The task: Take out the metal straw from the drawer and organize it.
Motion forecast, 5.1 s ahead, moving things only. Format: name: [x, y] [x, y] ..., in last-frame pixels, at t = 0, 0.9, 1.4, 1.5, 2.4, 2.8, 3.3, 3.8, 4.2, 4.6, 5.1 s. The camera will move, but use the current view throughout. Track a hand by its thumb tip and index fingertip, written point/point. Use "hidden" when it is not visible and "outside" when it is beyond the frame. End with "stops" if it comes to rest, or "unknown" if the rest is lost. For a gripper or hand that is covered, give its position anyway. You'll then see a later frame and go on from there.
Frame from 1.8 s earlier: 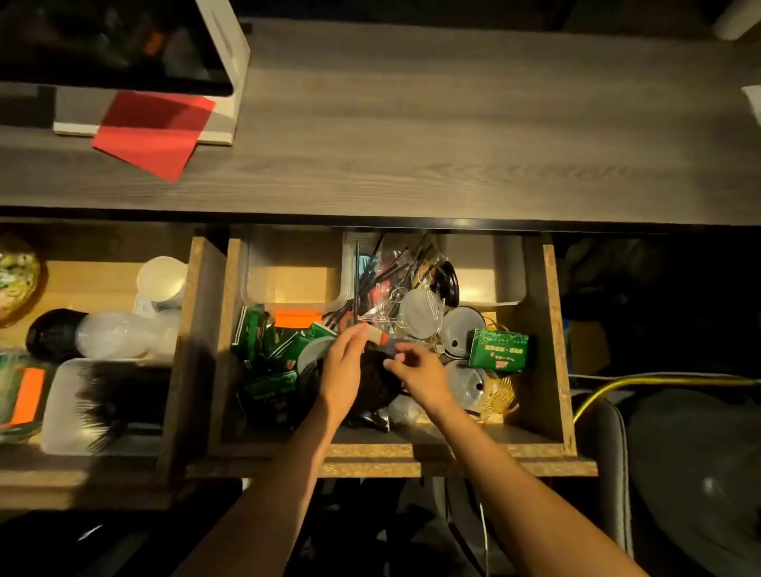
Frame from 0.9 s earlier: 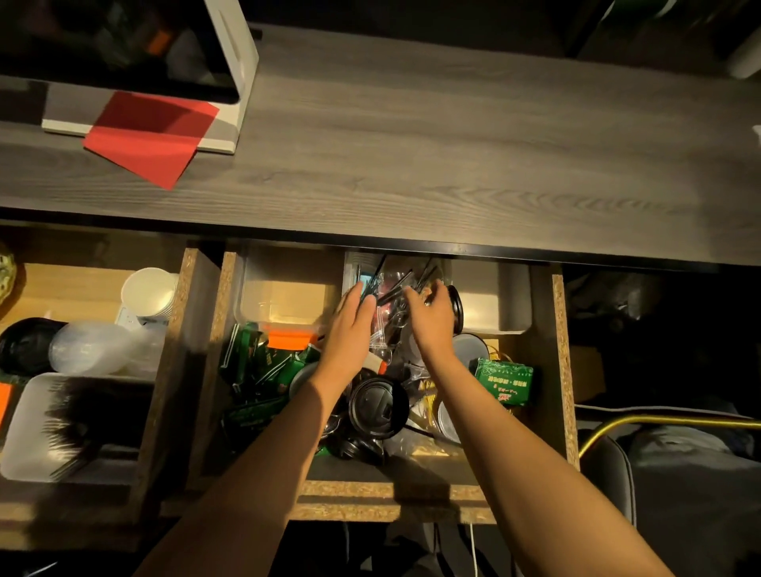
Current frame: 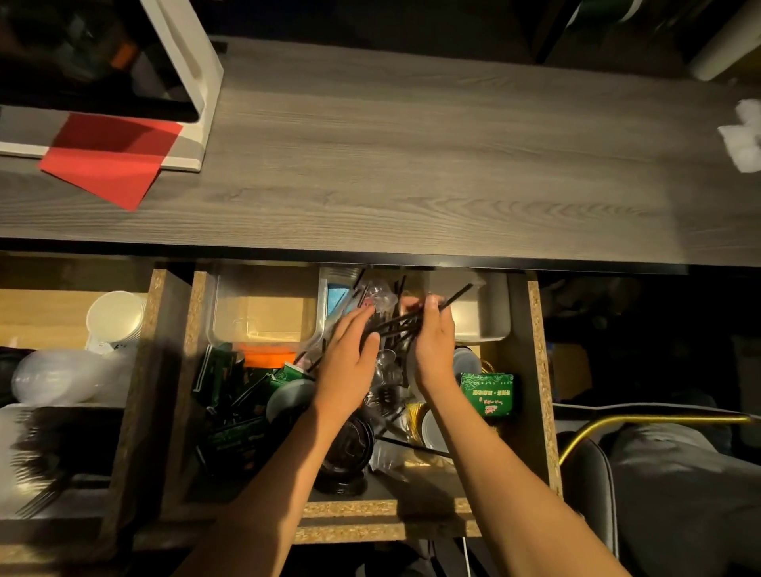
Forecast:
bundle of wrapped dark straws: [398, 319] [468, 307] [372, 379] [366, 389] [269, 391] [273, 348] [286, 337] [338, 340] [374, 367] [369, 379] [316, 346]
left hand: [373, 332]/[372, 302] [443, 365]/[441, 333] [375, 392]/[386, 409] [372, 396]/[383, 413] [298, 353]/[305, 361] [295, 334]/[305, 341] [310, 329]/[317, 343] [361, 323]/[374, 327] [402, 355]/[403, 377] [400, 372]/[385, 388] [340, 327]/[336, 344]
right hand: [429, 298]/[411, 304] [507, 229]/[486, 244] [434, 257]/[447, 238] [438, 245]/[417, 242] [378, 329]/[364, 332] [330, 306]/[375, 300] [355, 302]/[347, 322] [408, 262]/[393, 261] [429, 265]/[431, 250] [394, 298]/[386, 283] [378, 317]/[401, 317]

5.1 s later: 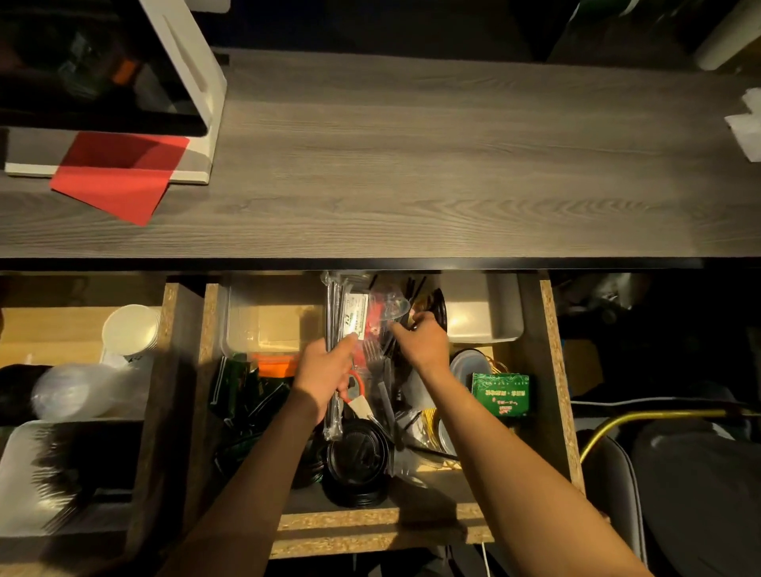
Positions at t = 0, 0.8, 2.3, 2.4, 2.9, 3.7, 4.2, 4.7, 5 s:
bundle of wrapped dark straws: [333, 355] [341, 352] [370, 349] [357, 347] [342, 338] [406, 412] [362, 396] [336, 376] [333, 376]
clear bag of colorful candy: hidden hidden [415, 336] [415, 336] [415, 336] [415, 336] [415, 336] [403, 327] [405, 323]
left hand: [354, 334]/[350, 351] [360, 334]/[350, 345] [393, 328]/[386, 334] [372, 320]/[371, 325] [354, 305]/[355, 314] [449, 408]/[437, 410] [391, 367]/[379, 362] [364, 352]/[353, 358] [360, 356]/[347, 361]
right hand: [390, 321]/[412, 321] [409, 315]/[407, 325] [394, 359]/[383, 358] [394, 356]/[381, 372] [432, 346]/[394, 344] [408, 307]/[405, 289] [446, 308]/[428, 311] [395, 353]/[405, 360] [386, 351]/[417, 348]

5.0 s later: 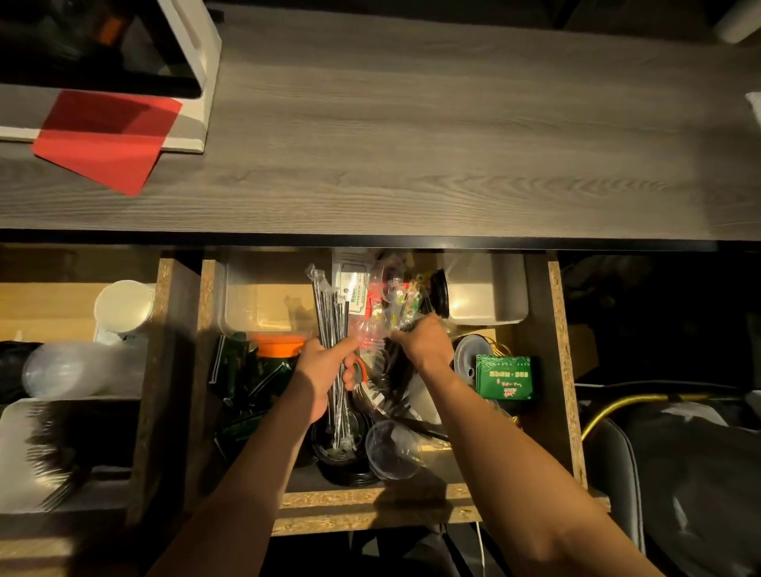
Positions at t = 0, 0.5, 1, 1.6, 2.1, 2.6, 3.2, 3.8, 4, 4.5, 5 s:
bundle of wrapped dark straws: [335, 357] [337, 359] [356, 363] [380, 365] [357, 405] [291, 362] [263, 314] [290, 353] [291, 399] [252, 364] [261, 313]
left hand: [363, 336]/[350, 341] [364, 337]/[353, 346] [377, 340]/[363, 349] [411, 339]/[388, 335] [392, 379]/[393, 391] [321, 322]/[316, 328] [290, 300]/[284, 297] [330, 358]/[340, 362] [343, 391]/[331, 405] [275, 331]/[279, 347] [287, 287]/[293, 308]
right hand: [388, 332]/[419, 329] [390, 329]/[409, 338] [423, 320]/[414, 314] [429, 283]/[416, 277] [417, 239]/[405, 224] [367, 239]/[343, 236] [359, 318]/[339, 325] [317, 252]/[325, 225] [236, 291]/[237, 286] [280, 311]/[280, 354] [254, 346]/[251, 347]

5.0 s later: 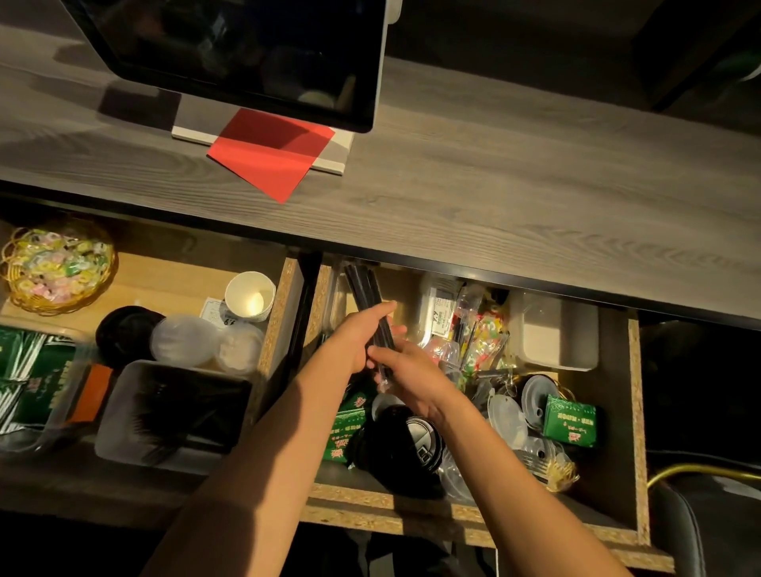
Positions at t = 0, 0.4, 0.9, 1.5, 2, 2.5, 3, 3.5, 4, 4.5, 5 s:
bundle of wrapped dark straws: [373, 321] [389, 297] [378, 300] [388, 303] stops
translucent white cup lid: [390, 408] [390, 408] [390, 408] [390, 408] [390, 408] [390, 408] [398, 409] [446, 413] [518, 403] [530, 409] [530, 409]
left hand: [399, 302]/[399, 321] [359, 294]/[375, 303] [358, 278]/[362, 294] [381, 271]/[385, 287] [409, 290]/[405, 290] [395, 392]/[414, 391] [354, 407]/[352, 390] [398, 425]/[391, 411] [404, 422]/[400, 406] [437, 363]/[448, 355] [447, 352]/[455, 342]
right hand: [368, 350]/[363, 350] [380, 303]/[389, 300] [395, 282]/[393, 294] [445, 293]/[421, 296] [477, 316]/[454, 320] [463, 386]/[436, 390] [392, 399]/[392, 365] [450, 383]/[446, 371] [517, 382]/[516, 382] [483, 354]/[488, 334] [451, 370]/[457, 351]

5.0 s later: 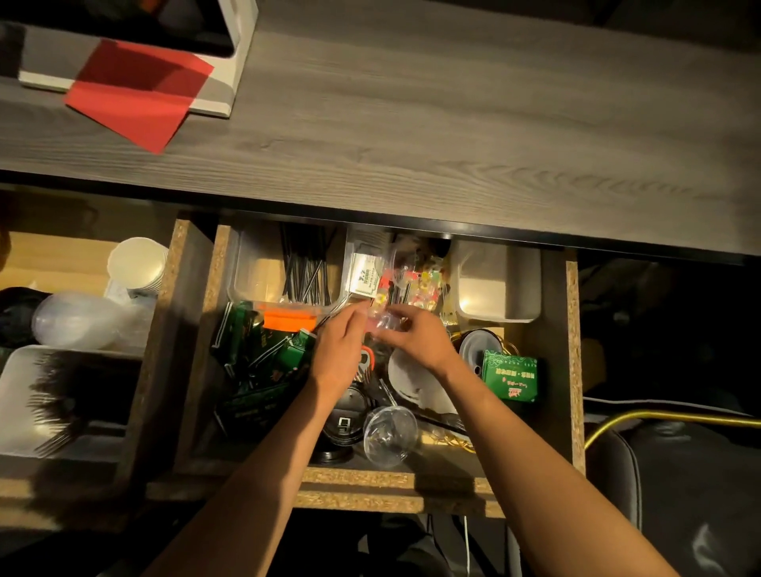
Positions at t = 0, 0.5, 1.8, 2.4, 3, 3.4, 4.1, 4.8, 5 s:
small bunch of wrapped straws: hidden hidden [424, 301] [403, 278] [400, 290] [367, 297] [317, 295] [317, 281] [318, 281]
translucent white cup lid: [413, 372] [413, 372] [413, 372] [413, 372] [413, 372] [440, 351] [440, 332] stops
white 9.9 price tag: [365, 274] [365, 274] [365, 274] [365, 274] [365, 274] [365, 274] [365, 274] [381, 281] [382, 283]
left hand: [360, 310]/[373, 299] [379, 290]/[396, 297] [371, 299]/[382, 299] [399, 299]/[412, 309] [400, 312]/[399, 312] [359, 323]/[383, 326] [332, 326]/[342, 324] [323, 311]/[338, 313] [326, 310]/[340, 317]
right hand: [372, 331]/[385, 310] [415, 284]/[421, 276] [417, 278]/[404, 293] [469, 272]/[442, 283] [424, 306]/[409, 325] [457, 328]/[453, 316] [385, 300]/[380, 292] [367, 305]/[376, 301] [358, 310]/[368, 301]

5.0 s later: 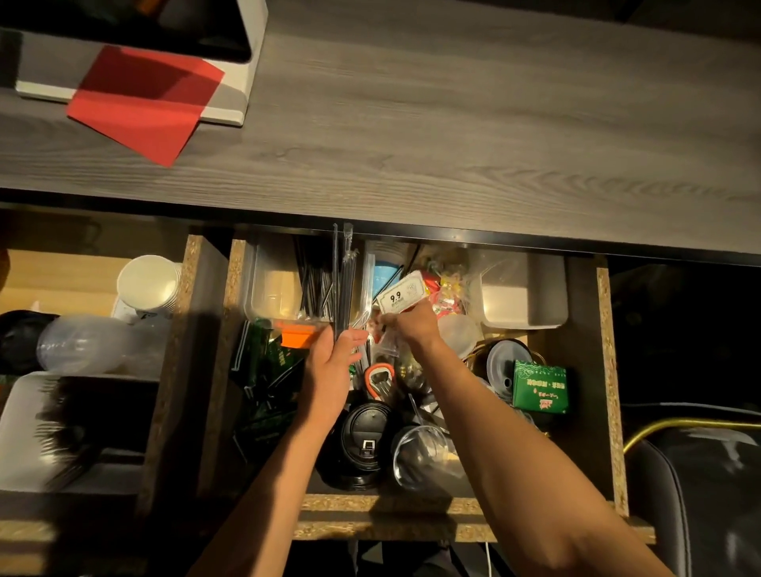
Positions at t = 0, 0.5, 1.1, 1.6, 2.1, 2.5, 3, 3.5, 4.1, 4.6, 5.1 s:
small bunch of wrapped straws: [342, 297] [350, 297] [388, 310] [419, 335] [420, 333] [365, 328] [355, 347] [302, 347] [309, 332] [370, 331] [422, 357]
white 9.9 price tag: [402, 294] [407, 280] [415, 308] [415, 308] [415, 308] [415, 308] [409, 306] [403, 304] [411, 308] [419, 313] hidden
left hand: [352, 328]/[366, 334] [350, 330]/[369, 333] [389, 342]/[401, 351] [434, 358]/[434, 374] [434, 343]/[443, 340] [384, 325]/[396, 318] [378, 336]/[377, 329] [322, 340]/[332, 354] [326, 329]/[341, 337] [394, 335]/[406, 350] [453, 348]/[444, 349]
right hand: [379, 323]/[389, 313] [399, 302]/[393, 310] [472, 320]/[464, 335] [484, 358]/[473, 355] [477, 343]/[459, 344] [396, 381]/[408, 408] [416, 283]/[398, 274] [409, 302]/[394, 295] [383, 304]/[374, 307] [477, 305]/[460, 306] [457, 328]/[437, 323]

